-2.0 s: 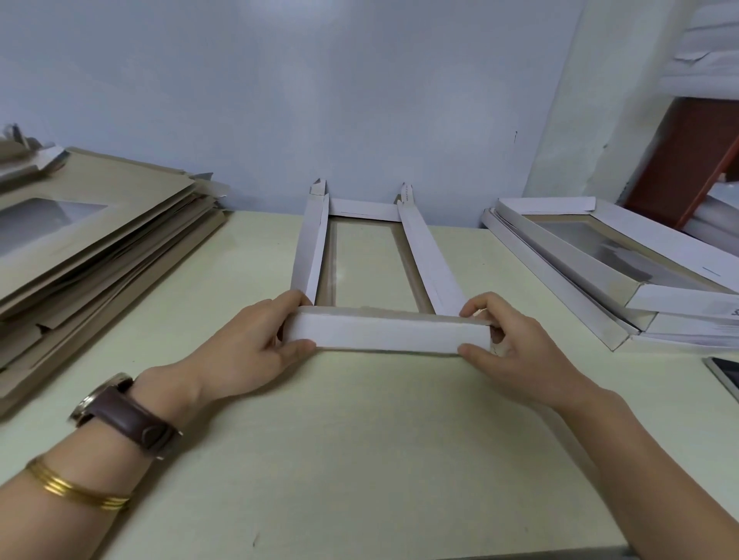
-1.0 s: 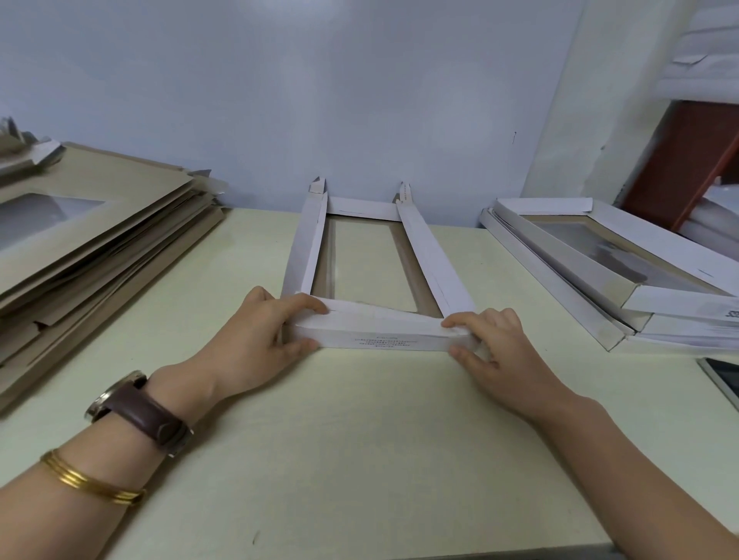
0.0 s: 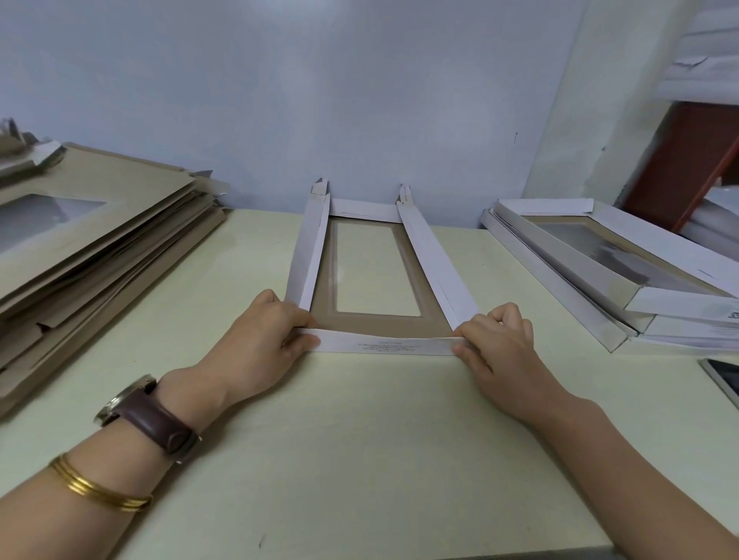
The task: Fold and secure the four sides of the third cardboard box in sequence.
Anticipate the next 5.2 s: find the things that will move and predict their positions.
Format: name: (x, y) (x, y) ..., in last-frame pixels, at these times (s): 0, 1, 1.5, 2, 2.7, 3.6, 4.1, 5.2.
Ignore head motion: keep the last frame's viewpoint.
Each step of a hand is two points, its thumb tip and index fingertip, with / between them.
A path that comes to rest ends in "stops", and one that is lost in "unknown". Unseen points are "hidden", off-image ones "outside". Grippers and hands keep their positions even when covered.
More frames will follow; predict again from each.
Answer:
left hand: (315, 329)/(310, 337) (319, 329)/(314, 337) (320, 330)/(324, 332) (320, 330)/(323, 336) (322, 330)/(324, 336) (323, 333)/(318, 347) (324, 333)/(320, 343) (327, 336)/(332, 346)
right hand: (460, 341)/(464, 352) (468, 324)/(467, 317) (457, 326)/(467, 312) (461, 318)/(461, 314) (479, 329)/(472, 324) (472, 317)/(467, 319) (470, 336)/(472, 327) (476, 341)/(479, 337)

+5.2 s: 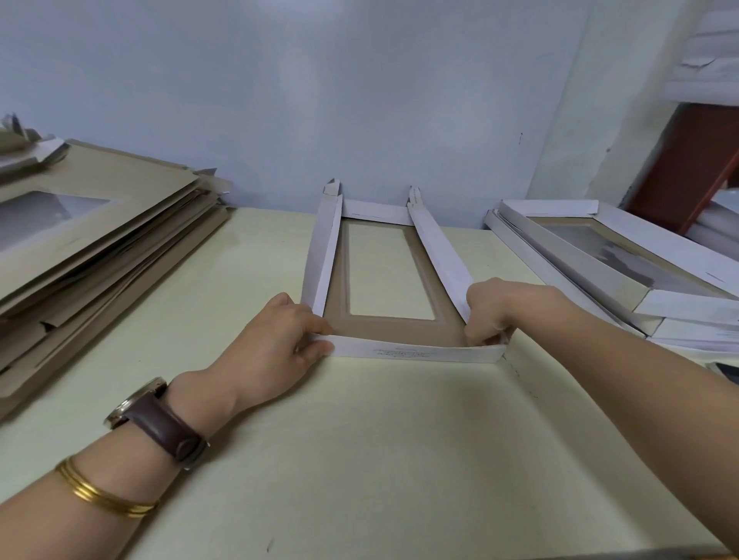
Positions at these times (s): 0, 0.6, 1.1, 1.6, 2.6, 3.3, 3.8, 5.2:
left hand: (333, 337)/(338, 347) (333, 337)/(338, 342) (329, 338)/(335, 344) (313, 307)/(313, 291) (300, 313)/(300, 301) (306, 317)/(316, 318) (275, 300)/(296, 293) (319, 273)/(323, 269)
right hand: (484, 343)/(486, 339) (459, 339)/(474, 331) (438, 355)/(461, 336) (437, 352)/(462, 335) (440, 354)/(461, 336) (440, 354)/(458, 337) (473, 335)/(438, 334) (361, 307)/(397, 310)

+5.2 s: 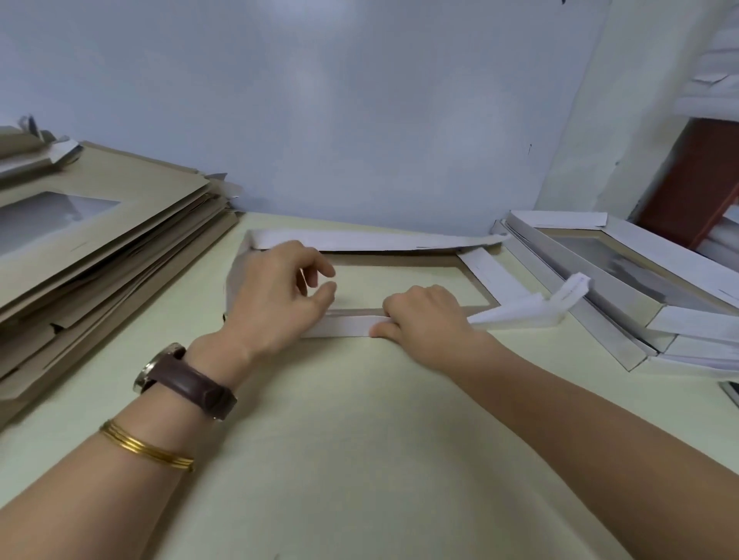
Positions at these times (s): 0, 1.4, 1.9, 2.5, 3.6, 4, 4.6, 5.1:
white cardboard box lid with clear window: (387, 285) (368, 278) (357, 279) (392, 282) stops
left hand: (328, 280)/(332, 277) (358, 303)/(372, 298) (337, 325)/(322, 322) (318, 315)/(314, 304) (310, 301)/(309, 328) (308, 312)/(310, 333) (345, 360)/(328, 342) (346, 361)/(333, 324)
right hand: (369, 316)/(405, 319) (393, 338)/(409, 340) (390, 307)/(415, 322) (478, 314)/(485, 320) (444, 334)/(445, 331) (457, 325)/(448, 334) (472, 385)/(477, 398) (482, 344)/(476, 340)

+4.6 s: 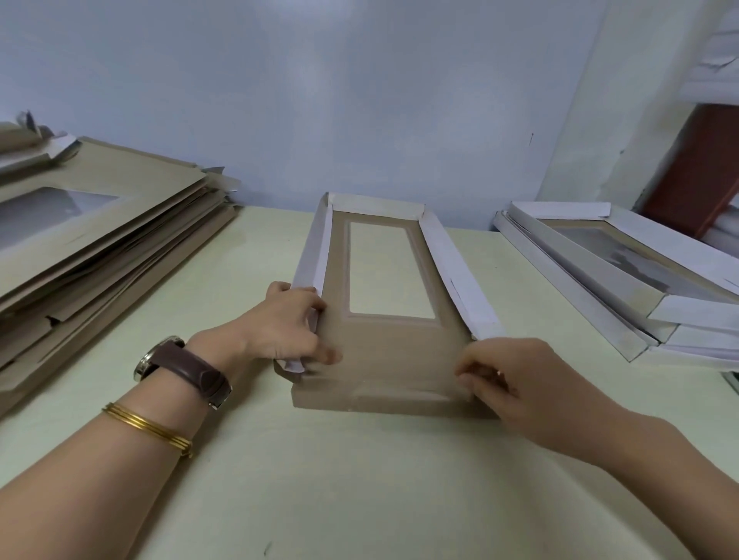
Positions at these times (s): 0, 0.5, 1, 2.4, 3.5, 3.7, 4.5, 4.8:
left hand: (341, 352)/(325, 335) (342, 353)/(329, 316) (339, 351)/(313, 339) (342, 338)/(321, 338) (330, 335)/(315, 334) (334, 331)/(321, 330) (324, 315)/(334, 312) (323, 328)/(317, 323)
right hand: (468, 375)/(472, 388) (480, 335)/(474, 332) (483, 342)/(489, 359) (524, 378)/(501, 373) (479, 340)/(459, 343) (485, 341)/(478, 339) (471, 344)/(481, 342) (461, 409)/(473, 338)

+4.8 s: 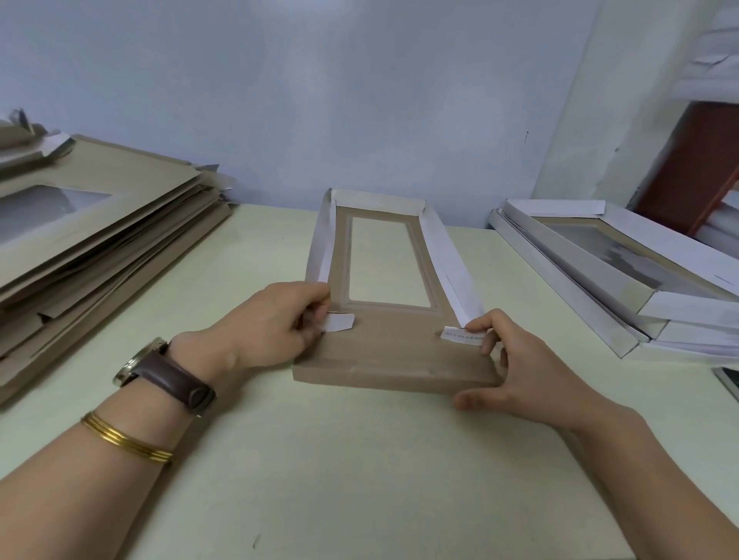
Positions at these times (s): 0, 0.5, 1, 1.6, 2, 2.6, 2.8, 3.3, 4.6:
left hand: (316, 324)/(310, 320) (319, 393)/(323, 321) (321, 311)/(314, 308) (322, 305)/(337, 281) (330, 310)/(346, 299) (336, 322)/(322, 340) (337, 321)/(321, 338) (340, 324)/(324, 339) (342, 323)/(328, 335)
right hand: (452, 404)/(465, 334) (492, 377)/(469, 335) (473, 335)/(474, 324) (476, 310)/(462, 304) (461, 330)/(455, 323) (469, 333)/(482, 338) (483, 316)/(505, 331) (484, 314)/(487, 313) (484, 311)/(477, 307)

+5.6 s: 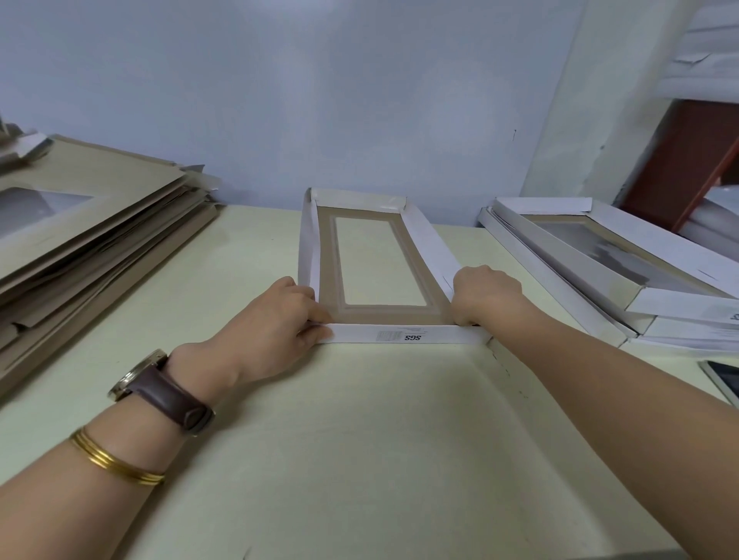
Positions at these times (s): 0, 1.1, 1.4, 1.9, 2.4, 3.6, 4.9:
right hand: (474, 310)/(468, 303) (473, 308)/(468, 299) (473, 311)/(463, 312) (470, 314)/(470, 315) (482, 314)/(471, 313) (480, 323)/(476, 311) (465, 343)/(468, 336)

